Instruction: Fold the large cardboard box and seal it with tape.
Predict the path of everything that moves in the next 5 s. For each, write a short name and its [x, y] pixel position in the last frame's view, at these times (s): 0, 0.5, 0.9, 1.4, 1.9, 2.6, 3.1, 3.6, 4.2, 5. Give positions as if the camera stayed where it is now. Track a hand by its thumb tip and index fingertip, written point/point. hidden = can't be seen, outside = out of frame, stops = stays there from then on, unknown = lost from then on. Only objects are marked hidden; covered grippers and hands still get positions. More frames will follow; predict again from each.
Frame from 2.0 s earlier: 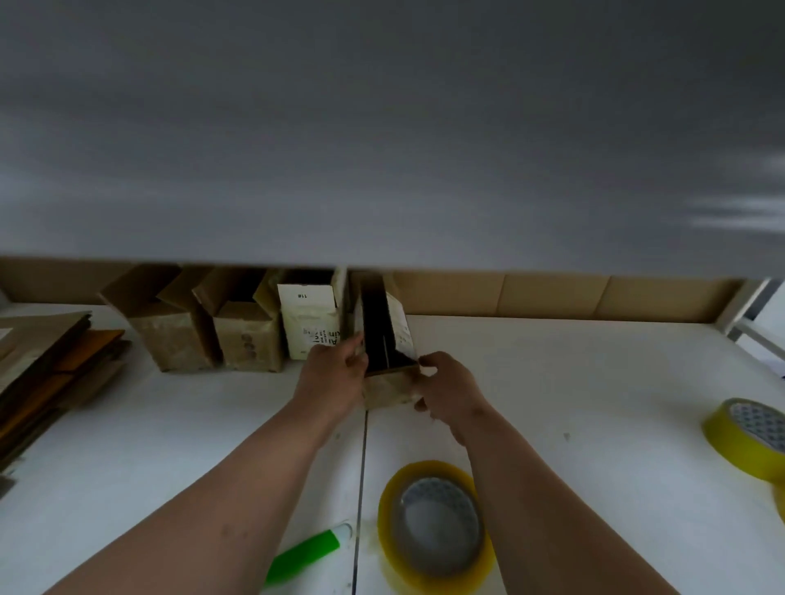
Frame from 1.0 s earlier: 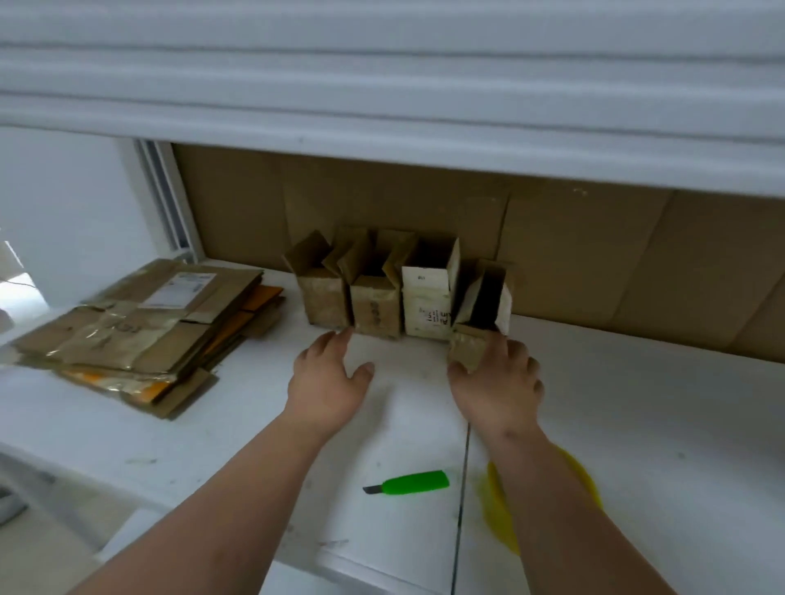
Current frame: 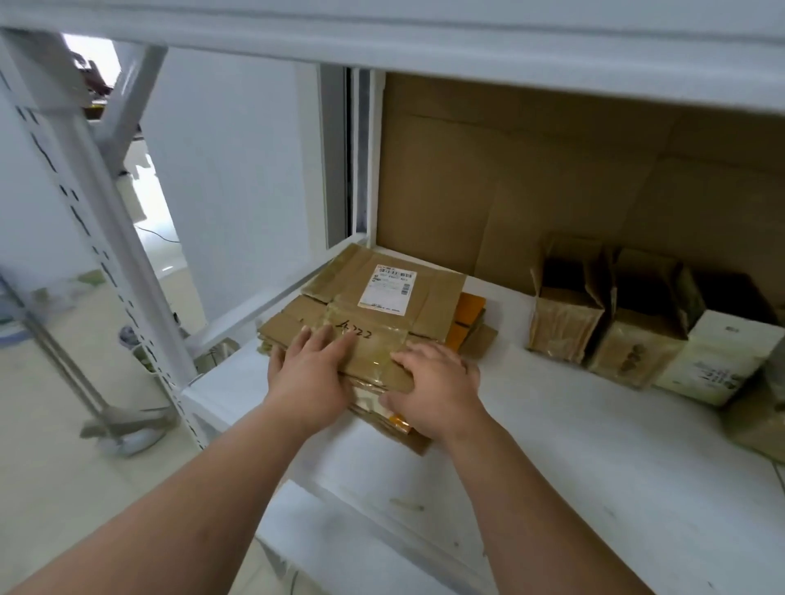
large brown cardboard box: [368, 313] [364, 299] [348, 270] [342, 228] [639, 485] outside [782, 573] [739, 558] [722, 543] [734, 578]
left hand: [348, 373]/[354, 323] [351, 349]/[362, 323] [331, 287]/[344, 285] [257, 231]/[278, 247] [430, 379]/[450, 363] [632, 447]/[609, 416] [645, 440]/[629, 411] [604, 398]/[599, 375] [593, 403]/[599, 295] [646, 427]/[641, 406]
right hand: [381, 389]/[390, 345] [381, 354]/[424, 316] [375, 358]/[459, 306] [430, 354]/[459, 337] outside outside outside outside outside outside

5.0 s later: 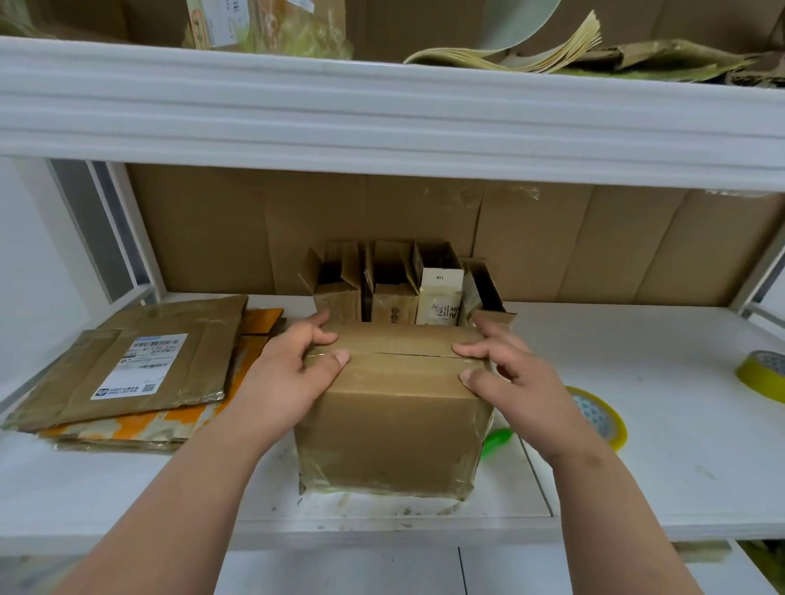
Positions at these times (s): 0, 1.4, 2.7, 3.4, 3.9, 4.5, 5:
large brown cardboard box: [392, 411] [397, 410] [382, 420] [382, 424] [394, 414] stops
roll of yellowish clear tape: [591, 421] [542, 410] [388, 329] [356, 337] [379, 335] [402, 338] [433, 330]
left hand: [346, 349]/[344, 338] [363, 348]/[372, 339] [337, 333]/[340, 344] [284, 320]/[293, 333] [279, 319]/[289, 328] [281, 321]/[288, 329] [266, 323]/[282, 320]
right hand: [460, 372]/[447, 354] [557, 426]/[552, 408] [366, 353]/[369, 319] [355, 365]/[360, 341] [344, 351]/[375, 325] [394, 337]/[413, 332] [442, 323]/[447, 331]

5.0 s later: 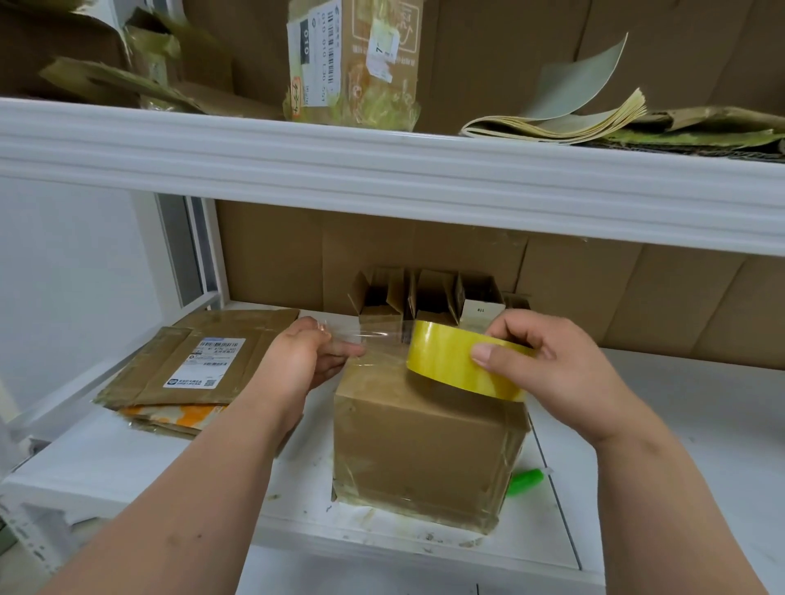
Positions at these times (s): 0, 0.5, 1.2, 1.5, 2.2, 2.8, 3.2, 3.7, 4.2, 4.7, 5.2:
large brown cardboard box: [426, 439] [426, 439] [426, 439] [426, 439] [426, 439] [426, 439] [428, 431] [428, 431] [436, 432] [459, 436] [431, 426]
roll of yellowish clear tape: [470, 361] [508, 364] [546, 355] [555, 375] [610, 402] [592, 436] [583, 442] [579, 444] [582, 454] [588, 453] [578, 446]
left hand: [319, 337]/[333, 336] [333, 343]/[343, 349] [331, 341]/[342, 337] [338, 339]/[347, 345] [343, 343]/[353, 350] [336, 346]/[369, 354] [344, 362]/[346, 360] [348, 370]/[357, 369] [384, 352]/[381, 368] [505, 407]/[448, 346] [531, 449]/[503, 358]
right hand: [479, 353]/[484, 361] [512, 344]/[521, 357] [524, 325]/[543, 330] [550, 364]/[577, 375] [582, 352]/[594, 374] [553, 374]/[580, 401] [547, 387]/[569, 411] [545, 392]/[562, 409] [554, 399]/[561, 414] [554, 403]/[562, 413] [551, 394]/[549, 402]

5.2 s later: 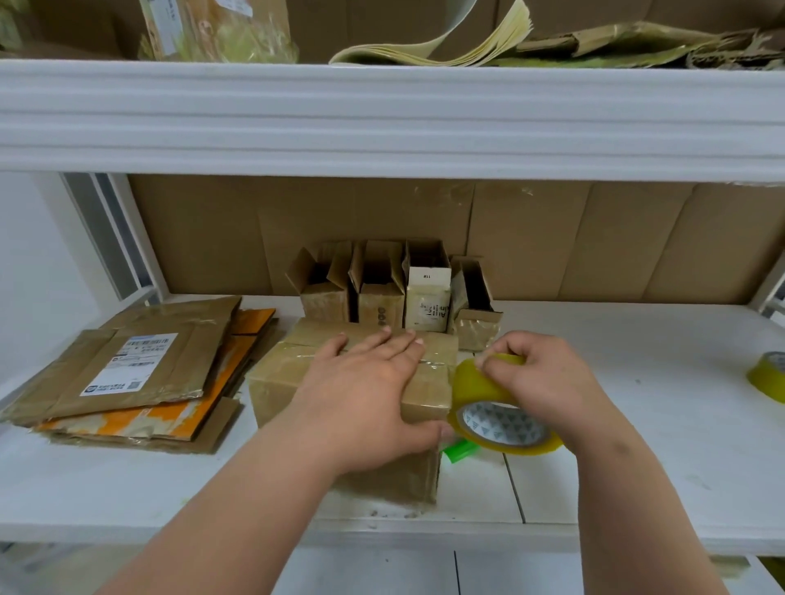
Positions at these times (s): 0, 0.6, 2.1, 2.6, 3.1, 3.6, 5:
large brown cardboard box: [356, 405] [334, 362] [353, 356] stops
roll of yellowish clear tape: [507, 406] [400, 422] [415, 460] [417, 461] [416, 461] [416, 460] [390, 472]
green utility knife: [461, 450] [461, 450] [466, 451] [473, 437] [444, 403] [420, 401] [448, 434]
left hand: [454, 417]/[429, 325] [357, 363]/[358, 333] [396, 421]/[361, 399] [395, 421]/[381, 403] [398, 420]/[384, 403] [397, 419]/[387, 403] [375, 410]/[383, 421]
right hand: [479, 356]/[478, 365] [398, 402]/[405, 375] [482, 438]/[466, 418] [481, 451]/[473, 433] [437, 408]/[412, 397] [420, 401]/[397, 393] [456, 420]/[440, 400]

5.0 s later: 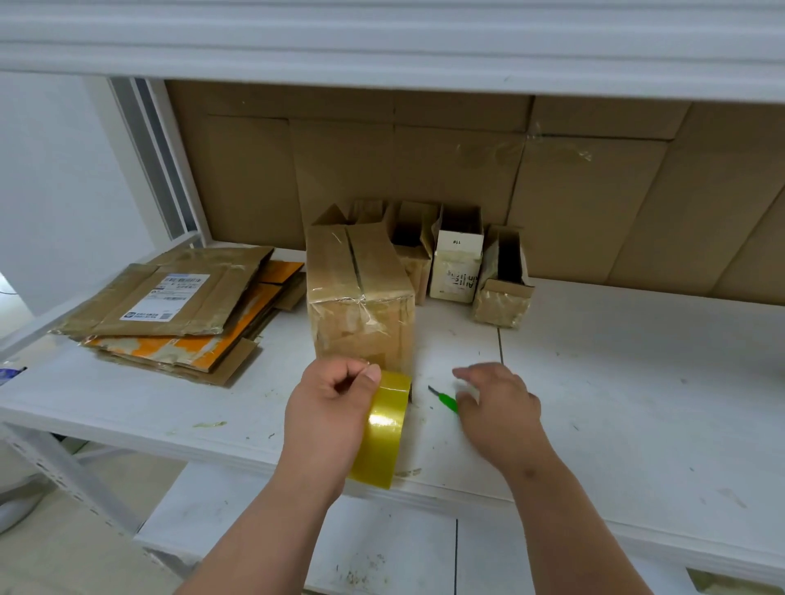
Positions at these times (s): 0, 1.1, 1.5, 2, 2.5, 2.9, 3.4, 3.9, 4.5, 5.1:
roll of yellowish clear tape: [379, 427] [353, 414] [356, 401] [356, 355] [410, 366] [447, 378] [445, 355] [459, 327] [486, 285] [484, 289]
green utility knife: [450, 402] [461, 415] stops
left hand: [373, 365]/[379, 377] [358, 342]/[352, 363] [356, 333]/[356, 349] [325, 290]/[333, 307] [295, 275]/[320, 293] [312, 291]/[301, 262] [302, 278]/[290, 282] [297, 277]/[284, 259] [313, 253]/[283, 234] [284, 274]/[255, 261]
right hand: [463, 390]/[450, 368] [385, 311]/[382, 268] [405, 322]/[428, 275] [363, 412]/[359, 398] [426, 362]/[440, 375] [440, 323]/[462, 364] [441, 354]/[434, 346] [459, 321]/[447, 314] [518, 263]/[483, 265] [458, 244]/[455, 253]

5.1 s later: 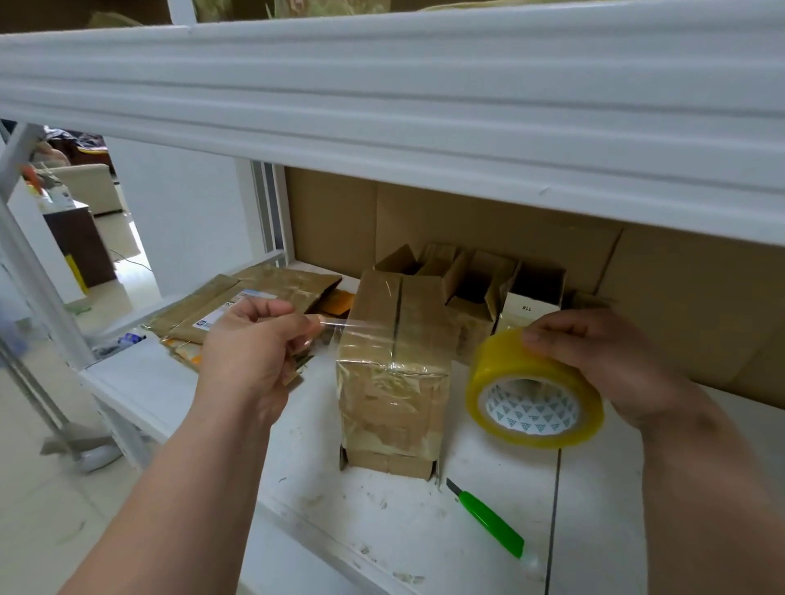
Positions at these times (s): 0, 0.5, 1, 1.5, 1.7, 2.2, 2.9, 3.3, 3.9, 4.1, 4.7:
large brown cardboard box: [395, 371] [395, 371] [395, 371] [384, 369] [382, 371] [402, 372] [381, 365] [377, 362] [379, 346] [380, 343] [382, 350]
roll of yellowish clear tape: [534, 390] [535, 406] [493, 422] [480, 434] [473, 438] [463, 478] [431, 470] [425, 466] [370, 460] [346, 457] [340, 453]
left hand: [317, 324]/[289, 309] [320, 341]/[300, 326] [326, 353]/[306, 339] [335, 345]/[339, 359] [342, 362]/[336, 358] [380, 394]/[352, 373] [336, 409]/[320, 360] [316, 370]/[326, 363] [344, 352]/[314, 326] [334, 350]/[305, 321] [334, 372]/[329, 333]
right hand: [510, 328]/[505, 338] [500, 339]/[502, 358] [470, 362]/[462, 354] [435, 372]/[448, 386] [415, 383]/[452, 389] [394, 401]/[459, 428] [384, 408]/[420, 423] [382, 416]/[407, 423] [347, 430]/[362, 385] [328, 437]/[352, 389] [352, 464]/[348, 436]

